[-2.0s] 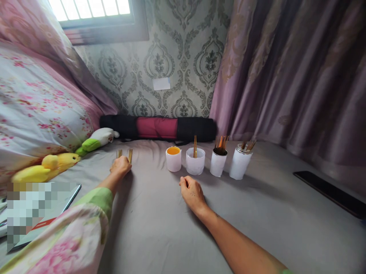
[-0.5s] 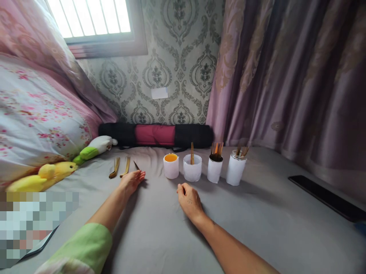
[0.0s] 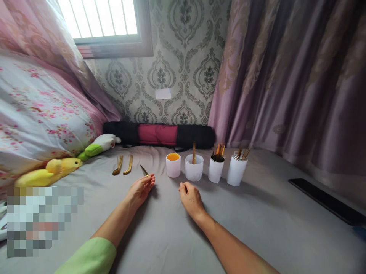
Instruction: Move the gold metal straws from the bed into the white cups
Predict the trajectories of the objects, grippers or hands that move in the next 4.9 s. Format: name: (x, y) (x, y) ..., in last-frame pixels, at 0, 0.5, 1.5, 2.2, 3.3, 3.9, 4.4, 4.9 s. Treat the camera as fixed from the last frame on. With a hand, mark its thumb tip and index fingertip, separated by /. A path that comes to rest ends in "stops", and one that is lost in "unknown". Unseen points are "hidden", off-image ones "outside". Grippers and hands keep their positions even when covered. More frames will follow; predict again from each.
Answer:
gold metal spoon straw: (146, 173) (154, 180) (158, 181) (165, 173) (176, 180) (179, 183) stops
left hand: (152, 178)/(153, 175) (163, 188)/(163, 183) (166, 197)/(170, 191) (163, 199)/(171, 194) (158, 203)/(166, 197) (159, 204)/(165, 201) (159, 202)/(166, 199) (162, 198)/(166, 197)
right hand: (182, 184)/(180, 191) (182, 184)/(179, 191) (180, 184)/(177, 188) (180, 183)/(176, 188) (175, 192)/(172, 188) (172, 189)/(171, 189) (174, 187)/(173, 189) (177, 187)/(176, 189)

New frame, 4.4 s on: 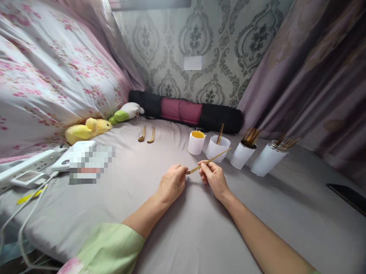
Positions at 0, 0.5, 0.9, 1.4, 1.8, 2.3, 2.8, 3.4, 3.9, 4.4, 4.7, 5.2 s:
gold metal spoon straw: (208, 161) (208, 162) (205, 164) (206, 163) (206, 163) (208, 161) (211, 162) (233, 145) (240, 126) (234, 130) (231, 132) (227, 134)
left hand: (184, 173)/(190, 172) (187, 170)/(190, 170) (194, 175)/(197, 177) (195, 180)/(196, 177) (194, 180)/(196, 177) (194, 178)/(196, 176) (197, 179)/(197, 177) (202, 177)/(203, 175) (197, 174)/(202, 174) stops
right hand: (202, 163)/(199, 164) (204, 164)/(201, 165) (203, 164)/(200, 167) (206, 162)/(202, 165) (213, 153)/(207, 157) (224, 141)/(218, 145) (227, 142)/(222, 148) (255, 122)/(251, 127) (261, 103)/(254, 109) (240, 112)/(237, 118) (235, 118)/(233, 122) (229, 121)/(228, 125)

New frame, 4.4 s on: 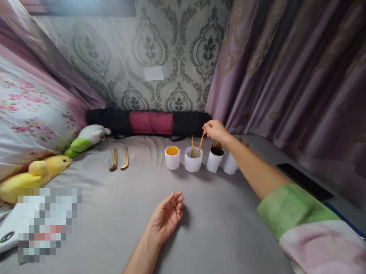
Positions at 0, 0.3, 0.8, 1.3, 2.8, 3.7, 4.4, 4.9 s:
gold metal spoon straw: (201, 142) (200, 145) (197, 146) (196, 147) (194, 148) stops
right hand: (204, 125)/(203, 130) (201, 130)/(200, 134) (197, 133)/(197, 137) (197, 136)/(196, 139) (191, 139)/(192, 142) (197, 142)/(197, 147) (196, 141)/(195, 144) (183, 159)/(183, 165)

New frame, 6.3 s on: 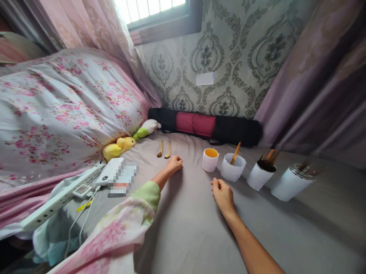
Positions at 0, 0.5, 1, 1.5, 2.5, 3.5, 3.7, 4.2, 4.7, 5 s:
left hand: (183, 163)/(184, 163) (169, 157)/(169, 156) (168, 155)/(168, 154) (169, 155)/(169, 154) (169, 156)/(170, 156) (170, 156)/(170, 155) (170, 156)/(170, 155) (170, 154)/(171, 154) (174, 151)/(174, 153) (175, 153)/(175, 153)

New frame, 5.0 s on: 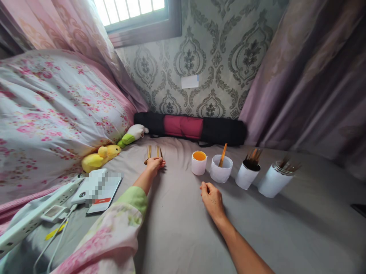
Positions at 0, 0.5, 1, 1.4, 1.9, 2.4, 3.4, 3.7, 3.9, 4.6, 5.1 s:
gold metal spoon straw: (161, 155) (166, 159) (171, 165) (175, 169) (180, 171) (184, 168) (201, 173) (205, 180) (206, 180) (208, 178) (210, 180)
left hand: (163, 159)/(163, 159) (170, 167)/(170, 164) (176, 172)/(176, 170) (182, 177)/(182, 175) (187, 184)/(188, 180) (188, 189)/(191, 183) (191, 194)/(196, 189) (190, 196)/(197, 189) (190, 196)/(197, 190) (191, 195)/(196, 191) (192, 196)/(196, 193)
right hand: (203, 183)/(200, 189) (203, 183)/(201, 189) (203, 183)/(200, 189) (203, 184)/(200, 189) (203, 184)/(200, 189) (202, 184)/(200, 190) (206, 183)/(201, 183) stops

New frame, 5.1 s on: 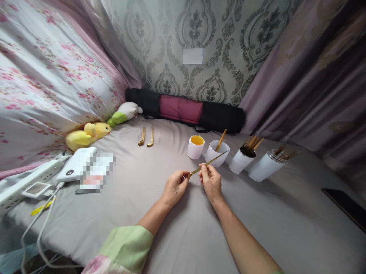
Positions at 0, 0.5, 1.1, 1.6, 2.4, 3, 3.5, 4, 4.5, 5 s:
gold metal spoon straw: (207, 164) (207, 165) (206, 165) (203, 165) (202, 166) (204, 166) (206, 165) (235, 142) (237, 135) (227, 139)
left hand: (188, 178)/(192, 175) (187, 184)/(193, 174) (189, 179)/(193, 174) (190, 181)/(194, 177) (189, 181)/(192, 178) (189, 182)/(192, 177) (188, 179)/(192, 176) (180, 172)/(183, 169) stops
right hand: (203, 167)/(199, 166) (205, 166)/(201, 167) (203, 166)/(199, 167) (201, 166)/(197, 168) (216, 155)/(210, 157) (224, 148)/(217, 150) (227, 146)/(223, 151) (266, 117)/(260, 125) (250, 109)/(248, 116) (234, 120)/(232, 124)

